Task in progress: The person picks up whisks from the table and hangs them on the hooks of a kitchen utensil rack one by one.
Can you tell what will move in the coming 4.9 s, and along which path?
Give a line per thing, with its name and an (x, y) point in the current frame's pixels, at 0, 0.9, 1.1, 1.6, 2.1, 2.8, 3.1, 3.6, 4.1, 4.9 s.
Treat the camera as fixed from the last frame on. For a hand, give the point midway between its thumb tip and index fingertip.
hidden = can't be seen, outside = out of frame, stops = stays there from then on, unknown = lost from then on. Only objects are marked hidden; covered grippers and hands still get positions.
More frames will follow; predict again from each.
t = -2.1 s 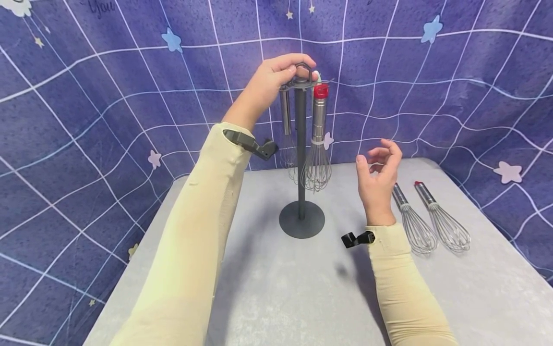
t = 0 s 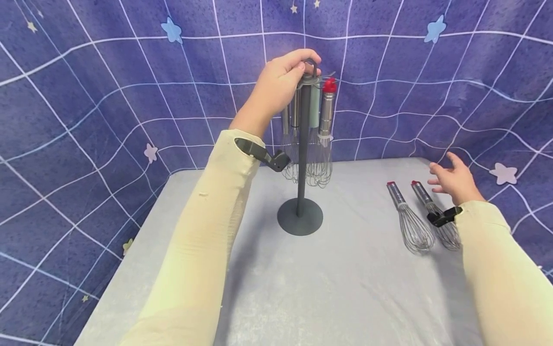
large steel whisk with red cap: (437, 215) (437, 215) (437, 215) (437, 215) (434, 214) (438, 211) (440, 206) (440, 195) (439, 187) (438, 174)
right hand: (435, 157) (437, 176) (433, 179) (422, 193) (419, 194) (422, 189) (425, 184) (424, 171) (425, 162) (426, 147)

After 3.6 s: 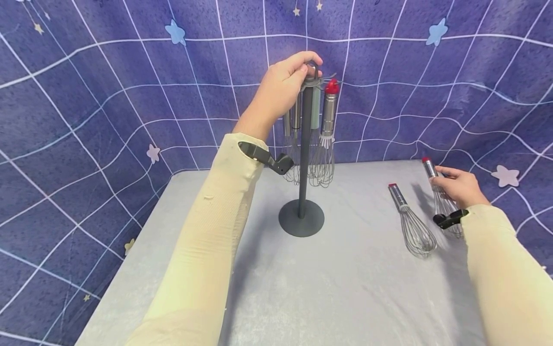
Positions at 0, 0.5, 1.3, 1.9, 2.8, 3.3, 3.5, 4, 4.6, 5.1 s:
large steel whisk with red cap: (442, 197) (441, 188) (441, 175) (434, 166) (425, 156) (418, 152) (416, 150) (410, 145) (399, 144) (392, 143)
right hand: (426, 173) (427, 163) (428, 149) (425, 136) (415, 124) (408, 120) (406, 118) (401, 114) (389, 112) (382, 111)

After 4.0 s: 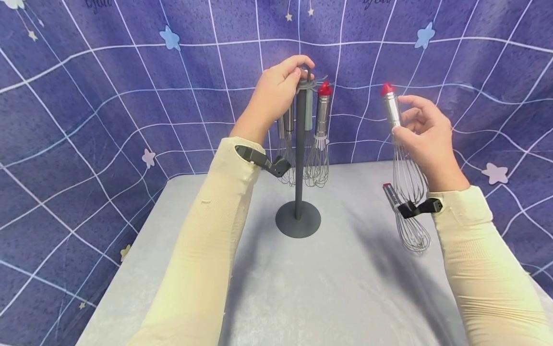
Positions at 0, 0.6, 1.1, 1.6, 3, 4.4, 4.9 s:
large steel whisk with red cap: (401, 144) (391, 143) (383, 143) (377, 142) (353, 148) (340, 150) (327, 150)
right hand: (392, 115) (380, 113) (373, 112) (365, 113) (339, 117) (327, 122) (319, 124)

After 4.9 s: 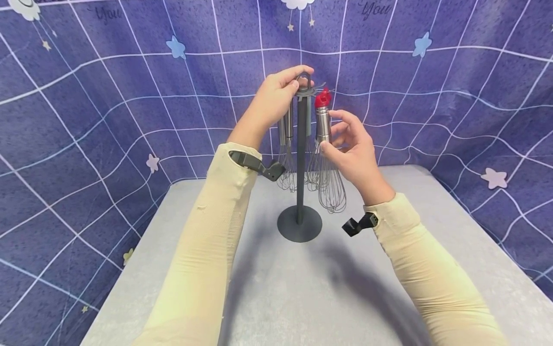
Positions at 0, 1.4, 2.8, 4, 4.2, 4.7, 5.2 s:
large steel whisk with red cap: (327, 154) (319, 152) (320, 145) stops
right hand: (320, 128) (317, 146) (316, 167) (330, 161) (339, 158) (355, 154) (359, 154)

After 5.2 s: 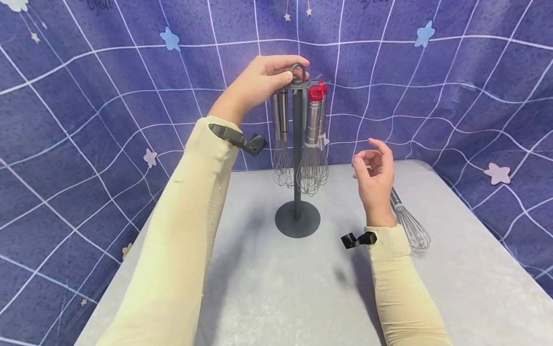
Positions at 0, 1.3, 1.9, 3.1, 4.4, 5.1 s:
right hand: (357, 149) (387, 145) (400, 143) (396, 165) (387, 197) (387, 196)

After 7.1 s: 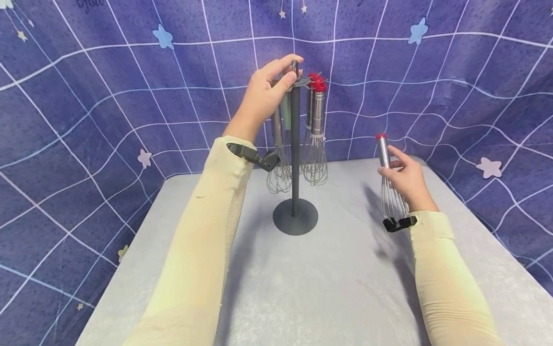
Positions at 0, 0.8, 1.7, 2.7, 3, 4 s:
small steel whisk with red cap: (390, 181) (380, 172) (373, 164) (368, 160) (368, 158) (362, 151)
right hand: (378, 157) (372, 151) (368, 146) (366, 142) (366, 140) (358, 132)

